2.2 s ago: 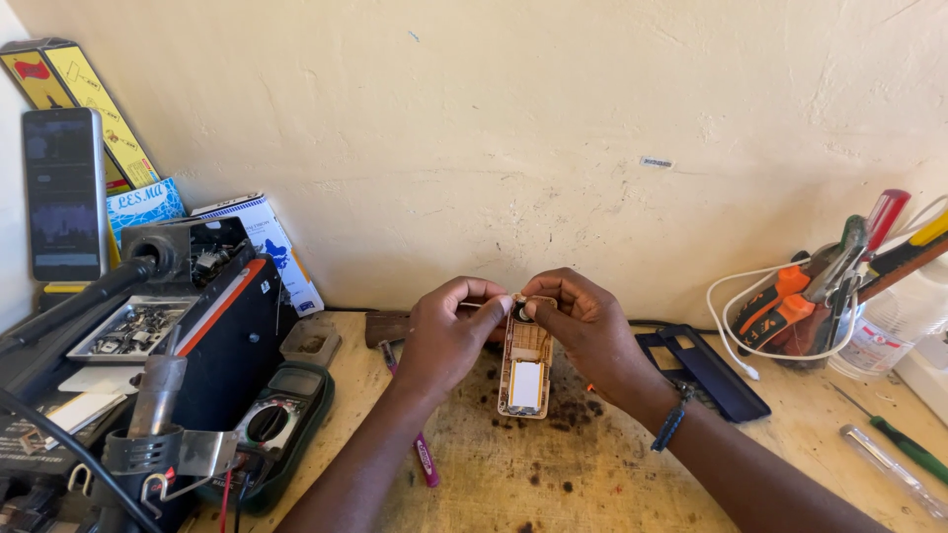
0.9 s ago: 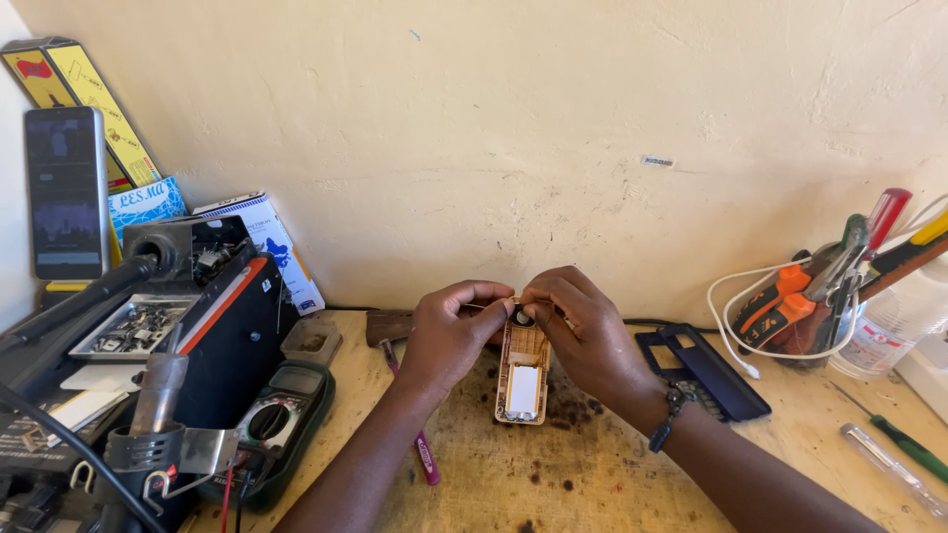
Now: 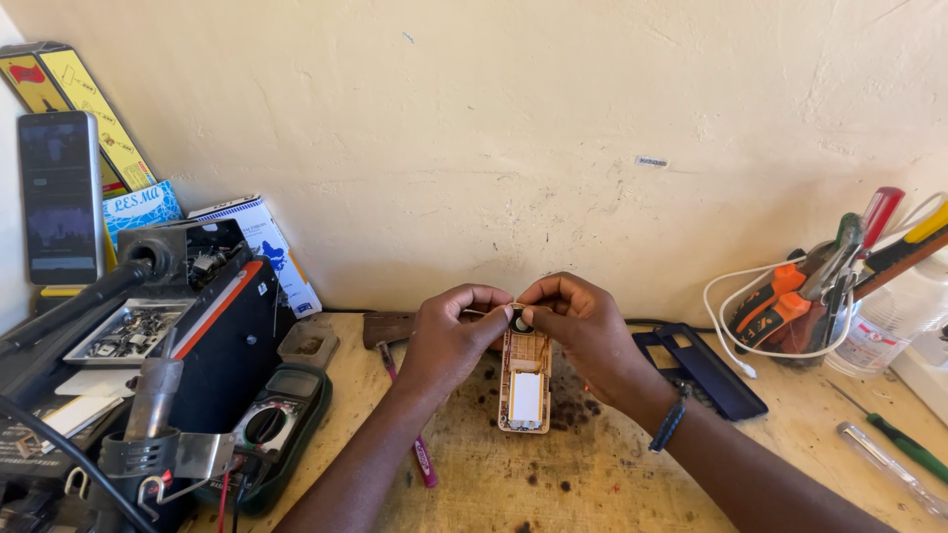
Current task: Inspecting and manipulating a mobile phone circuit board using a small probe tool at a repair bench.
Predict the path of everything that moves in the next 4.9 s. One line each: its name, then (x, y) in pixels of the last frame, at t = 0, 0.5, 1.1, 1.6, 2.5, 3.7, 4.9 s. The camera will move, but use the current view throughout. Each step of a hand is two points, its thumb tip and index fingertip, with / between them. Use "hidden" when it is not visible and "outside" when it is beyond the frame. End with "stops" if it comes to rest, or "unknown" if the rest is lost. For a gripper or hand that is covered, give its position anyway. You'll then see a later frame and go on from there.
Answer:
opened orange mobile phone body: (524, 373) (521, 375) (524, 375) (524, 375) (483, 325) (528, 400) (537, 385)
left hand: (508, 310)/(507, 298) (508, 311)/(505, 301) (507, 310)/(506, 300) (503, 311)/(505, 297) (455, 284)/(453, 266) (508, 338)/(514, 331) (854, 281)/(829, 268)
right hand: (519, 315)/(520, 301) (519, 319)/(518, 302) (514, 308)/(509, 309) (527, 311)/(517, 317) (580, 281)/(572, 280) (518, 305)/(522, 333) (544, 312)/(534, 316)

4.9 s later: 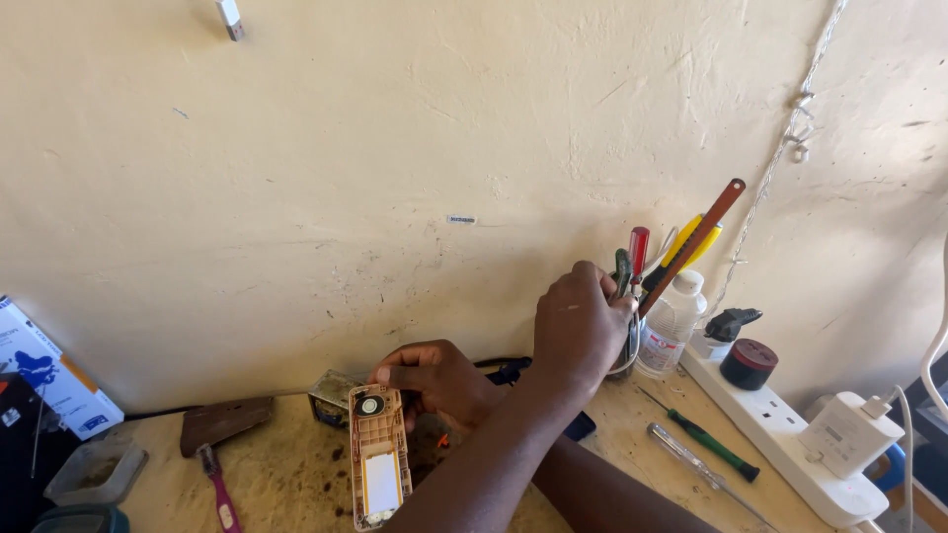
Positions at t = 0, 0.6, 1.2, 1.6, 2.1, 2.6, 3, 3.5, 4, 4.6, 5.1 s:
opened orange mobile phone body: (379, 452) (362, 457) (455, 392) (430, 412) (399, 410) (349, 385) (333, 382) (314, 377) (382, 421) (385, 428) (386, 429)
thin metal tweezers: hidden hidden hidden (373, 489) (371, 473) (350, 463) (356, 465) (384, 364) (439, 307) (421, 328) (420, 333)
left hand: (625, 303)/(608, 295) (602, 267)/(595, 282) (391, 317)/(401, 304) (376, 332)/(436, 331) (335, 336)/(410, 355) (275, 339)/(357, 335) (252, 348)/(331, 336) (239, 342)/(303, 322) (339, 345)/(408, 367) (354, 352)/(411, 372) (358, 352)/(415, 374)
right hand: (378, 373)/(373, 377) (355, 377)/(352, 391) (453, 323)/(444, 328) (426, 326)/(420, 338) (414, 325)/(405, 338) (386, 378)/(373, 376) (347, 462)/(327, 403) (399, 403)/(381, 381) (400, 339)/(408, 321) (385, 360)/(387, 348) (385, 359)/(384, 355)

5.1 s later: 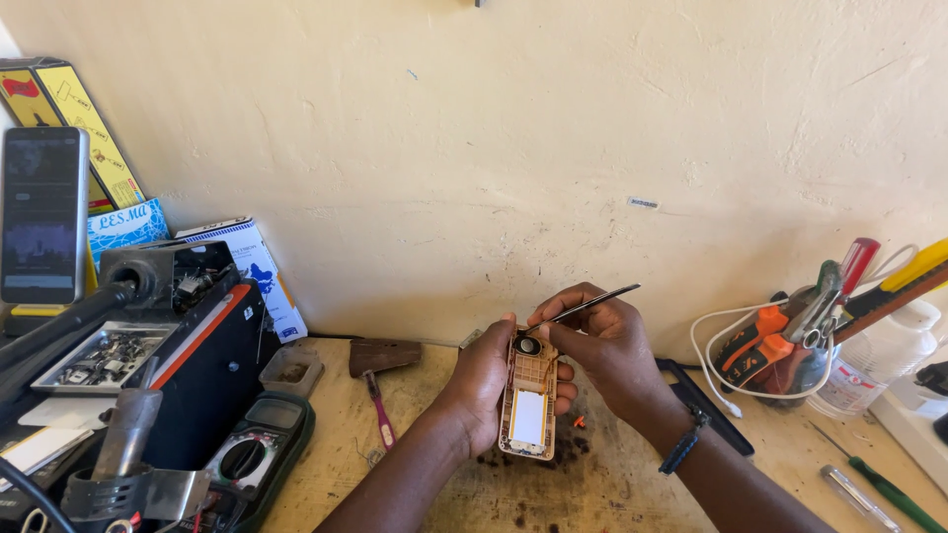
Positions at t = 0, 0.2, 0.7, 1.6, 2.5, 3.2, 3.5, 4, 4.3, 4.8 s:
thin metal tweezers: (584, 306) (582, 309) (583, 307) (581, 308) (580, 312) (579, 310) (573, 316) (601, 305) (573, 350) (566, 358)
left hand: (511, 315)/(563, 347) (514, 319)/(560, 345) (511, 319)/(557, 345) (511, 319)/(560, 347) (513, 318)/(560, 347) (513, 320)/(561, 346) (515, 320)/(559, 347) (511, 319)/(557, 348) (508, 317)/(551, 353) (510, 318)/(534, 334)
right hand: (544, 325)/(545, 321) (539, 326)/(543, 325) (541, 326)/(545, 322) (539, 328)/(542, 324) (541, 328)/(541, 326) (542, 328)/(540, 327) (538, 329)/(535, 329) (559, 317)/(549, 318) (547, 330)/(522, 326) (544, 333)/(519, 324)

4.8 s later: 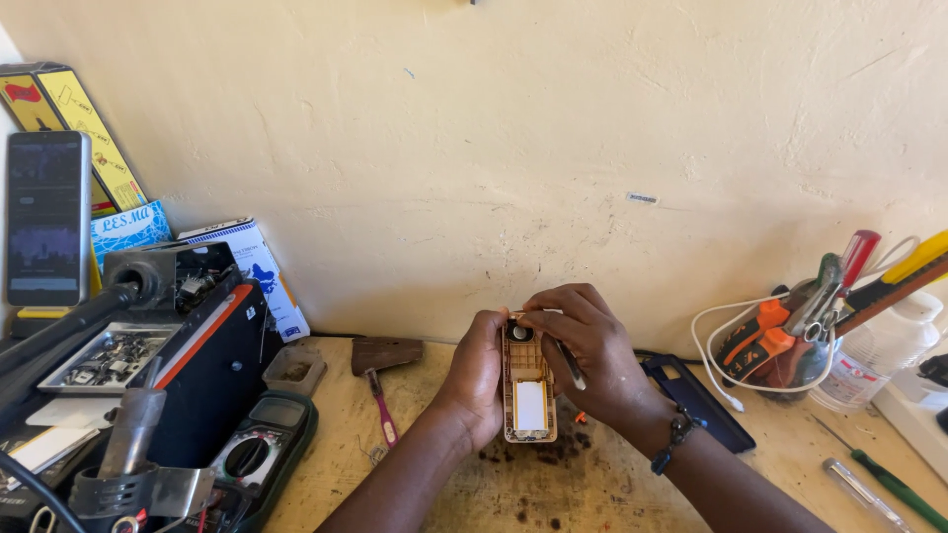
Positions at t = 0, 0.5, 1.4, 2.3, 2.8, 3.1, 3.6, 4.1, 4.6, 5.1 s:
opened orange mobile phone body: (527, 379) (527, 384) (527, 377) (546, 360) (541, 357) (541, 357) (542, 361) (543, 364) (537, 366) (527, 342)
thin metal tweezers: (566, 355) (554, 372) (589, 343) (614, 318) (609, 319) (599, 324) (596, 330) (596, 331) (591, 332) (605, 326)
left hand: (510, 315)/(534, 331) (515, 314)/(536, 335) (511, 297)/(559, 338) (526, 349)/(567, 350) (534, 352)/(573, 346) (534, 354)/(570, 350) (532, 357)/(566, 357) (527, 359)/(565, 360) (529, 360)/(560, 360) (529, 342)/(514, 310)
right hand: (543, 330)/(519, 322) (554, 326)/(517, 314) (548, 312)/(539, 301) (552, 305)/(555, 289) (545, 309)/(552, 290) (536, 323)/(550, 290) (528, 338)/(539, 299) (530, 338)/(544, 304) (528, 337)/(545, 311) (542, 322)/(559, 323)

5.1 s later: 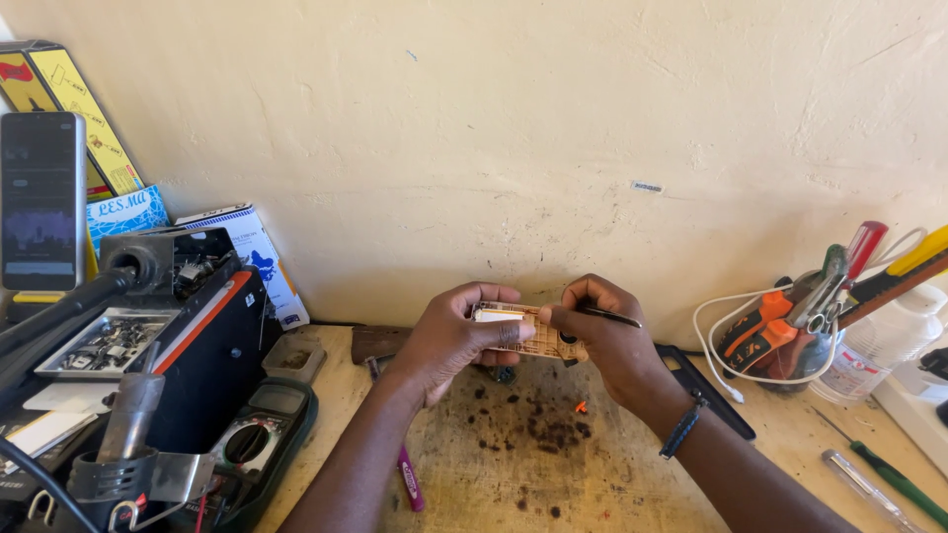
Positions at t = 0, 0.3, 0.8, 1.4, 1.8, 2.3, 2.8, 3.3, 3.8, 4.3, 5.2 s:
opened orange mobile phone body: (526, 330) (522, 323) (507, 321) (504, 324) (501, 323) (500, 325) (505, 328) (504, 328) (499, 328) (493, 325) (493, 323)
thin metal tweezers: (604, 315) (602, 319) (589, 330) (585, 336) (582, 335) (611, 330) (596, 303) (590, 309) (590, 284) (543, 278) (581, 291)
left hand: (528, 330)/(513, 298) (520, 327)/(492, 282) (535, 315)/(517, 290) (515, 321)/(519, 298) (522, 321)/(509, 298) (526, 324)/(514, 302) (534, 332)/(518, 309) (533, 332)/(517, 306) (516, 328)/(515, 304) (516, 329)/(501, 305) (514, 324)/(502, 297)
right hand: (541, 310)/(558, 312) (530, 314)/(531, 312) (510, 310)/(515, 310) (527, 319)/(518, 328) (522, 323)/(522, 321) (556, 313)/(547, 300) (536, 313)/(541, 305) (534, 318)/(536, 309) (545, 303)/(546, 298) (550, 304)/(523, 273) (555, 294)/(559, 297)

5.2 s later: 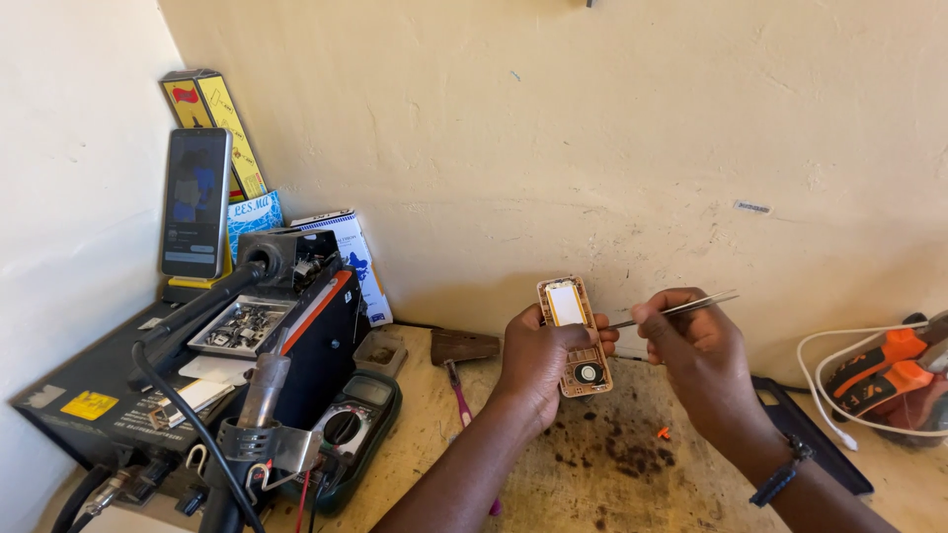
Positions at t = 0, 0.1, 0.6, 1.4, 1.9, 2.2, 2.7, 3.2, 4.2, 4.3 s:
thin metal tweezers: (671, 311) (675, 312) (679, 317) (671, 322) (663, 323) (660, 327) stops
left hand: (598, 339)/(584, 311) (598, 338)/(586, 313) (596, 338)/(595, 312) (620, 349)/(600, 311) stops
right hand: (643, 311)/(646, 315) (626, 324)/(636, 320) (634, 322)/(628, 318) (626, 322)/(624, 323) (620, 324)/(617, 326) stops

